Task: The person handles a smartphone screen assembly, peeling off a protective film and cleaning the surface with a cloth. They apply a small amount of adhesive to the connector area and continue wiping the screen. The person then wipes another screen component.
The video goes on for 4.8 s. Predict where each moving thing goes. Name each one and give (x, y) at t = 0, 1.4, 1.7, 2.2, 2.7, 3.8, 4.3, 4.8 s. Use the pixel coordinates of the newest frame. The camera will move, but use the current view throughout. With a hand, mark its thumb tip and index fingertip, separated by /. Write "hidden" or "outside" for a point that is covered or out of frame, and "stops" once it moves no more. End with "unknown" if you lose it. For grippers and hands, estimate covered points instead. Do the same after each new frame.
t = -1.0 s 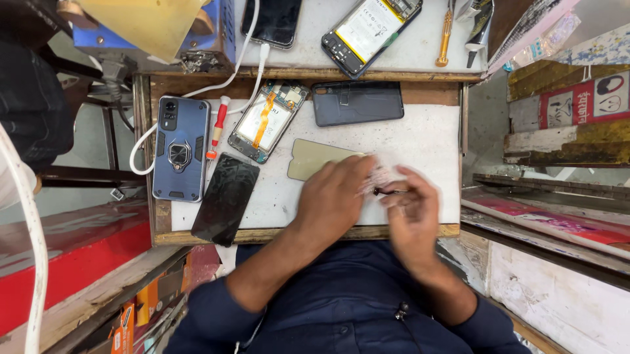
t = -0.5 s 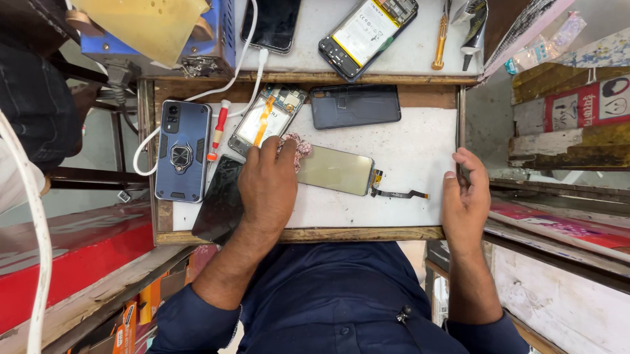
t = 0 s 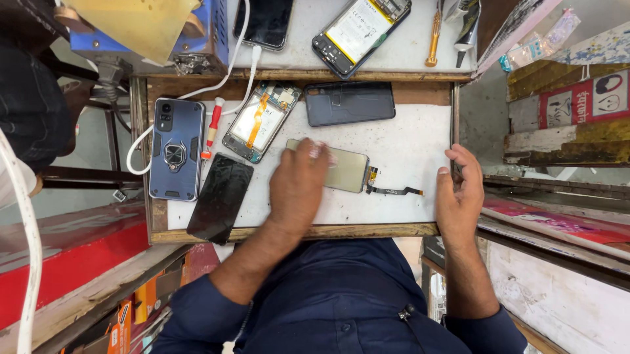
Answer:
pink and white patterned cloth: (319, 153) (214, 230) (221, 237) (295, 229) (256, 193) (351, 173) (349, 170) (319, 138)
black phone screen panel: (220, 199) (224, 189) (225, 193) (313, 172) (337, 167) (326, 185) (334, 177) (336, 181)
left hand: (317, 168)/(325, 148) (232, 233)/(198, 219) (234, 245)/(206, 229) (309, 233)/(286, 215) (287, 203)/(263, 180) (339, 190)/(345, 169) (332, 186)/(338, 162) (315, 164)/(318, 140)
right hand: (444, 170)/(448, 154) (385, 190)/(381, 183) (338, 210)/(329, 206) (339, 194)/(314, 153) (366, 155)/(322, 147) (365, 165)/(310, 172) (364, 161)/(319, 155) (361, 167)/(324, 157)

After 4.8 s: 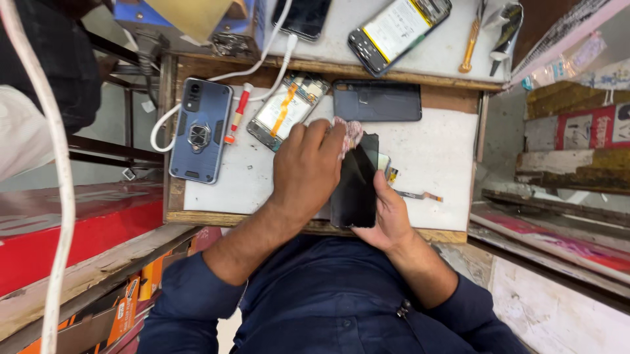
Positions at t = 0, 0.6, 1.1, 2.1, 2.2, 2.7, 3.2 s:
pink and white patterned cloth: (348, 135) (374, 164) (384, 194) (378, 198) (377, 165) (380, 167) (374, 144)
black phone screen panel: (355, 181) (358, 174) (361, 172) (367, 171) (354, 179) (353, 182) (356, 189)
left hand: (340, 161)/(347, 137) (367, 190)/(375, 166) (376, 209)/(386, 182) (375, 213)/(384, 194) (371, 193)/(377, 173) (374, 186)/(380, 167) (365, 159)/(367, 139)
right hand: (384, 169)/(347, 156) (401, 158)/(353, 141) (412, 160)/(356, 149) (418, 163)/(365, 146) (410, 165)/(358, 150) (398, 172)/(352, 158) (373, 179)/(356, 152)

